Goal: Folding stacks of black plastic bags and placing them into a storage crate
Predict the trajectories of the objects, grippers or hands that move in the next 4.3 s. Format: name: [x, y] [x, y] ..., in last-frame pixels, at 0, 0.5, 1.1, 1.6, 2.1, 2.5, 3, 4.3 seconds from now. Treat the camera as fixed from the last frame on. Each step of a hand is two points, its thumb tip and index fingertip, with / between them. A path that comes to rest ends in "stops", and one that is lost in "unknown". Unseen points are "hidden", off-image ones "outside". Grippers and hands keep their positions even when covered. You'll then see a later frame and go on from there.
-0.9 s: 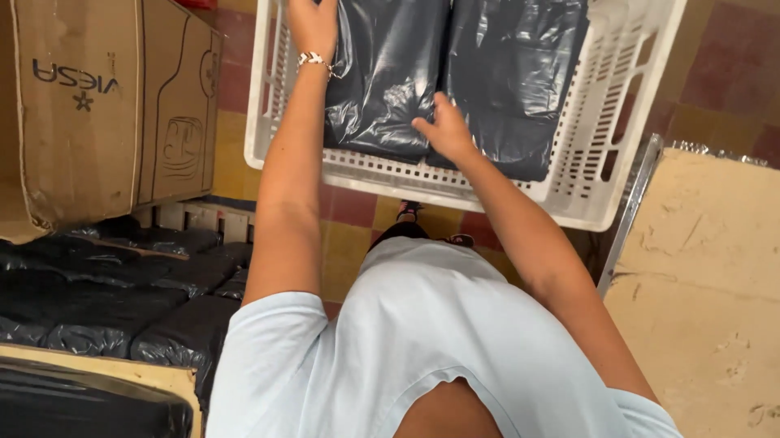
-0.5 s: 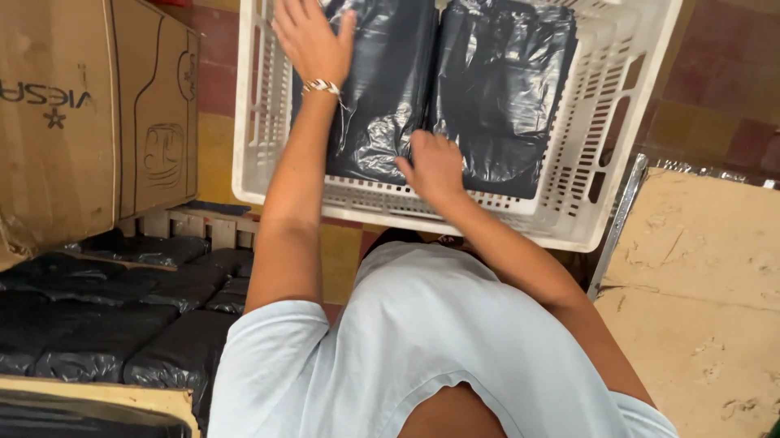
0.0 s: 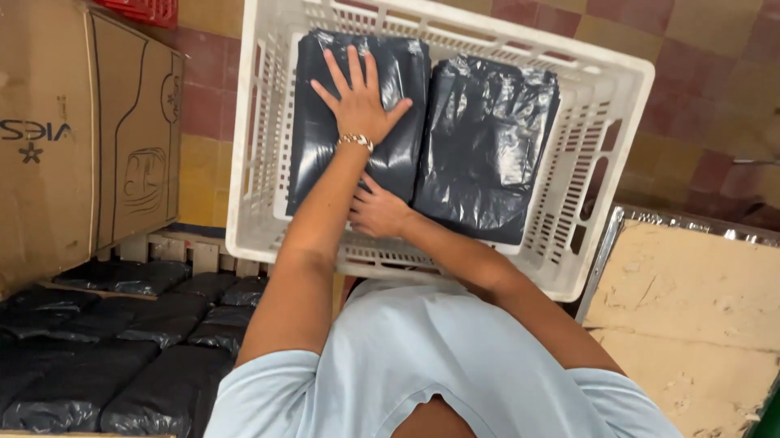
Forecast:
white plastic crate: [433, 144] [433, 144] [433, 144] [430, 203] [461, 200] [444, 216] [454, 175] [454, 175]
folded stack of black plastic bags: [357, 125] [357, 122] [364, 120] [366, 190] [366, 190] [366, 190] [365, 148] [355, 145]
left hand: [414, 100]/[368, 51] [415, 102]/[371, 51] [415, 101]/[374, 52] [267, 174]/[217, 158] unknown
right hand: [353, 229]/[341, 211] [354, 220]/[341, 209] [367, 225]/[345, 203] [486, 298]/[495, 276] [506, 285]/[520, 278] [404, 275]/[411, 249] [374, 171]/[388, 132] [332, 141]/[359, 91]

